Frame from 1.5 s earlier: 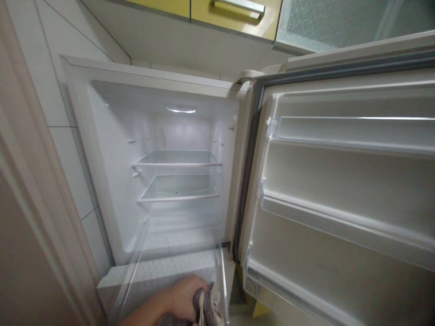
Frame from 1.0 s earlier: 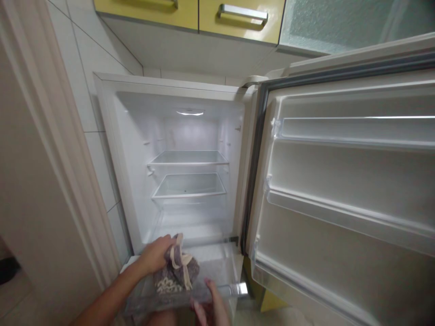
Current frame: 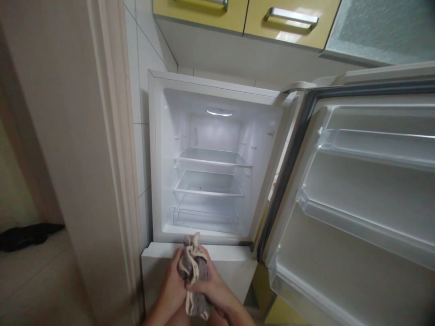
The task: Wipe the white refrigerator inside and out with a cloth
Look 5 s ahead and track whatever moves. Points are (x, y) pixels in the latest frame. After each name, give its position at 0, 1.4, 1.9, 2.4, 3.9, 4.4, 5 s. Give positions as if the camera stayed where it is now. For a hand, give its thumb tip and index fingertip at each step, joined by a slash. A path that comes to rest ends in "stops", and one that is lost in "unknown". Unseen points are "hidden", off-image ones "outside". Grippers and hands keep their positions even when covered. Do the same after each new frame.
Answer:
gray and beige cloth: (194, 272) hidden (226, 162) (189, 164) hidden (233, 169) (234, 183)
left hand: (194, 264)/(189, 248) (177, 259)/(185, 252) (177, 257)/(184, 250) (181, 257)/(185, 249) (176, 274)/(185, 250) (177, 263)/(185, 251) (173, 269)/(186, 247)

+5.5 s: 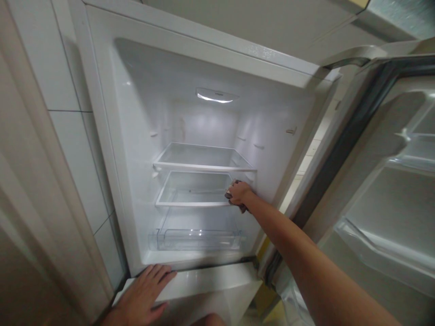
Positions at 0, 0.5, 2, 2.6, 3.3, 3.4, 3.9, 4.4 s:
gray and beige cloth: (236, 195) (233, 191) (226, 175) (227, 174) (231, 190) (240, 185) (243, 180) (236, 166)
right hand: (231, 200)/(233, 194) (225, 193)/(230, 189) (217, 174)/(220, 173) (217, 174)/(220, 173) (222, 192)/(225, 188) (226, 193)/(229, 190) (236, 184)/(238, 179) (230, 170)/(228, 168)

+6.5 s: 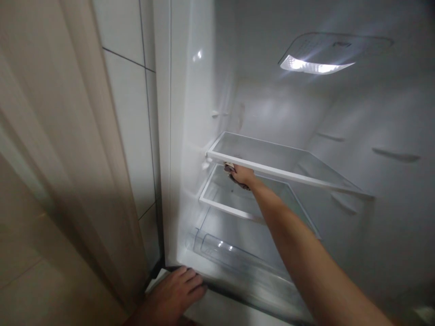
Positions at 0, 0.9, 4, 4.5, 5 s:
gray and beige cloth: (236, 175) hidden (235, 195) (235, 188) (235, 181)
left hand: outside/(205, 292) (198, 301)/(204, 291) outside/(207, 290) outside/(208, 290) outside/(204, 292)

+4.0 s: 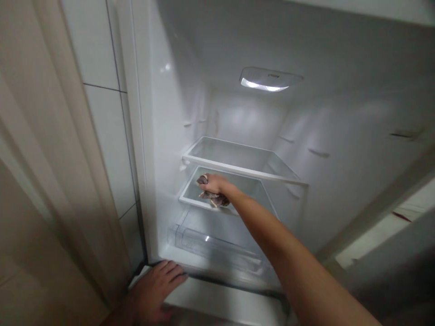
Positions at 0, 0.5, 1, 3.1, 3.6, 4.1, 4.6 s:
gray and beige cloth: (213, 193) (213, 186) (213, 180) (154, 268) (234, 288) (244, 286) (243, 281)
left hand: (172, 315)/(189, 279) (174, 315)/(190, 279) (171, 320)/(187, 282) (173, 321)/(183, 305) (197, 264)/(201, 245) (217, 242)/(217, 232) (170, 297)/(185, 289)

